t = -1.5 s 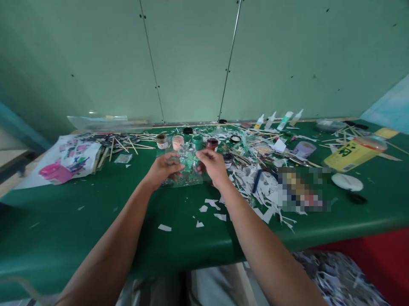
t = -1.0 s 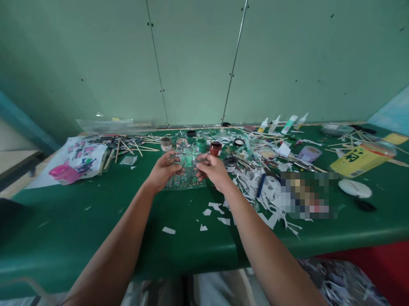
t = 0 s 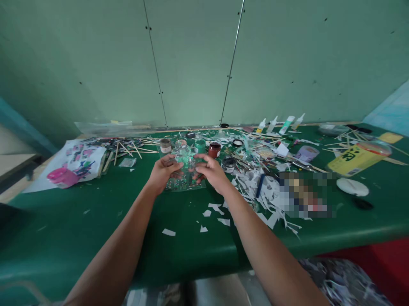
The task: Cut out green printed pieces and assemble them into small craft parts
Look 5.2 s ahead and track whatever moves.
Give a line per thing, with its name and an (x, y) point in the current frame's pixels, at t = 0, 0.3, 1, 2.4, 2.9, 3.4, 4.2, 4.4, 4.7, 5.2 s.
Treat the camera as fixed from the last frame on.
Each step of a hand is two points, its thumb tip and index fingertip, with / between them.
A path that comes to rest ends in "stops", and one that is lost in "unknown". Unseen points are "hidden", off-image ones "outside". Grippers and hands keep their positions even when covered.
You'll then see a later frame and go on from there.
clear plastic sheet with one small green print: (185, 160) (183, 156) (186, 159) (182, 162) (186, 163) (185, 187) (188, 160) (189, 159) stops
left hand: (186, 164)/(175, 158) (181, 160)/(173, 157) (183, 159)/(179, 164) (173, 155)/(178, 152) (171, 157)/(181, 154) (182, 162)/(184, 164) (186, 166)/(181, 166) (188, 171)/(185, 163) (186, 167)/(184, 157) (188, 171)/(188, 160)
right hand: (195, 166)/(193, 157) (200, 160)/(196, 159) (192, 165)/(207, 141) (186, 173)/(187, 152) (190, 166)/(195, 150) (190, 172)/(195, 173) (198, 159)/(202, 148) (199, 161)/(203, 147) (193, 165)/(194, 156) (190, 168)/(189, 150)

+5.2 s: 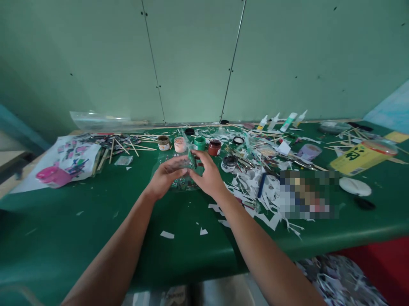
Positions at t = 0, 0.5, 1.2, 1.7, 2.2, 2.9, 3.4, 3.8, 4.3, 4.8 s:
clear plastic sheet with one small green print: (189, 155) (167, 156) (131, 188) (152, 181) (148, 187) (167, 194) (167, 202) (160, 203) (154, 194) (161, 174)
clear plastic sheet with several green and brown floral printed pieces: (183, 183) (183, 183) (183, 183) (183, 183) (183, 183) (183, 183) (183, 183) (183, 183) (183, 171) (197, 146)
left hand: (187, 170)/(187, 158) (161, 165)/(133, 145) (120, 206)/(105, 193) (127, 202)/(126, 190) (141, 206)/(127, 190) (138, 212)/(144, 234) (137, 202)/(129, 193) (159, 208)/(153, 208) (148, 206)/(139, 199) (156, 181)/(136, 162)
right hand: (189, 167)/(188, 149) (208, 155)/(205, 145) (182, 183)/(184, 183) (193, 169)/(193, 161) (177, 183)/(177, 185) (184, 173)/(180, 177) (181, 177)/(182, 184) (182, 173)/(179, 178) (183, 197)/(180, 176) (205, 156)/(198, 147)

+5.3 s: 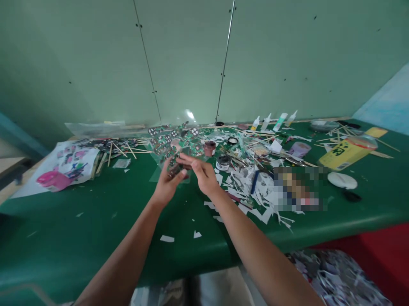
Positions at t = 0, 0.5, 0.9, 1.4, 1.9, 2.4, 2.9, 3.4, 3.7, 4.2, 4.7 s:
clear plastic sheet with several green and brown floral printed pieces: (176, 141) (168, 144) (163, 143) (165, 150) (154, 148) (155, 146) (160, 150) (162, 149) (162, 148) (169, 142) (175, 136)
slim pink craft knife: hidden (221, 188) (197, 167) (197, 169) (194, 174) (195, 170) (195, 168) (199, 162) (204, 160) (217, 157) (216, 157)
left hand: (185, 171)/(177, 155) (169, 162)/(163, 152) (172, 164)/(164, 156) (185, 173)/(186, 171) (181, 168)/(176, 177) (182, 168)/(177, 177) (180, 170)/(179, 179) (181, 169)/(179, 179) (181, 169)/(182, 175) (180, 171)/(179, 176) (170, 164)/(175, 171)
right hand: (191, 162)/(177, 154) (225, 191)/(230, 194) (192, 171)/(193, 171) (191, 168)/(193, 173) (186, 173)/(186, 174) (186, 170)/(192, 174) (188, 168)/(191, 172) (194, 162)/(195, 164) (198, 160)/(198, 161) (210, 155)/(209, 162) (208, 151)/(207, 160)

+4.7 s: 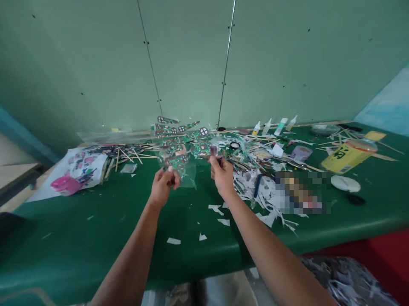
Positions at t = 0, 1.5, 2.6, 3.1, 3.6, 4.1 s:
clear plastic sheet with several green and brown floral printed pieces: (180, 141) (159, 157) (159, 158) (165, 158) (168, 153) (151, 151)
slim pink craft knife: (219, 161) (197, 172) (207, 165) (214, 165) (210, 167) (197, 176)
left hand: (177, 167)/(180, 174) (184, 167)/(183, 179) (184, 170)/(187, 178) (185, 176)/(183, 185) (191, 178)/(193, 183) (185, 170)/(185, 181)
right hand: (212, 155)/(210, 163) (192, 172)/(193, 173) (201, 164)/(201, 166) (206, 161)/(205, 168) (202, 163)/(201, 169) (191, 176)/(190, 178)

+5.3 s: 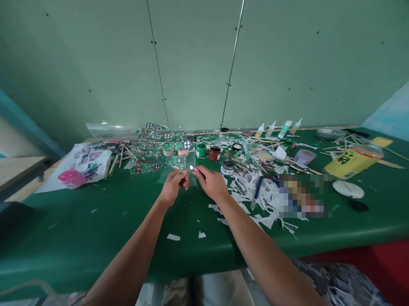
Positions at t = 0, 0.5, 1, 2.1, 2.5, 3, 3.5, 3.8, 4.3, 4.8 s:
clear plastic sheet with several green and brown floral printed pieces: (160, 150) (166, 146) (161, 147) (166, 144) (164, 146) (163, 150) (164, 149) (167, 146) (172, 145) (176, 160)
slim pink craft knife: (197, 171) (213, 163) (196, 178) (212, 165) (197, 178) (196, 177) (197, 174) (201, 170) (208, 164) (226, 158)
left hand: (187, 172)/(185, 181) (188, 173)/(183, 183) (186, 172)/(184, 183) (188, 173)/(183, 184) (187, 173)/(184, 182) (186, 173)/(183, 181) (188, 171)/(184, 182) (190, 174)/(185, 184) (192, 175)/(184, 186) (193, 179)/(183, 189)
right hand: (193, 172)/(192, 173) (208, 163)/(204, 165) (191, 179)/(192, 183) (206, 164)/(204, 167) (191, 179)/(191, 183) (189, 177)/(192, 182) (192, 175)/(193, 180) (197, 170)/(197, 174) (204, 163)/(203, 168) (226, 154)/(218, 159)

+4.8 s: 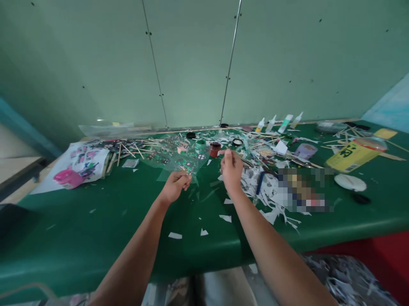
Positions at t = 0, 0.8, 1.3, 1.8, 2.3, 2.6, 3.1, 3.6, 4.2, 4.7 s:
clear plastic sheet with several green and brown floral printed pieces: (175, 156) (184, 143) (154, 140) (153, 146) (154, 147) (161, 147) (154, 145) (159, 143) (159, 143) (164, 143)
slim pink craft knife: (226, 154) (229, 154) (204, 165) (194, 174) (196, 173) (203, 167) (198, 169) (203, 167) stops
left hand: (193, 175)/(183, 187) (198, 182)/(201, 175) (184, 165)/(185, 175) (183, 161)/(182, 178) (182, 160)/(181, 177) (192, 168)/(188, 183) (184, 161)/(182, 176) (188, 163)/(185, 177) stops
right hand: (227, 149)/(218, 154) (213, 152)/(218, 148) (195, 164)/(195, 171) (189, 175)/(189, 178) (188, 173)/(191, 178) (195, 164)/(200, 174) (193, 170)/(193, 175) (196, 166)/(196, 171) (198, 165)/(197, 168) (195, 167)/(193, 169)

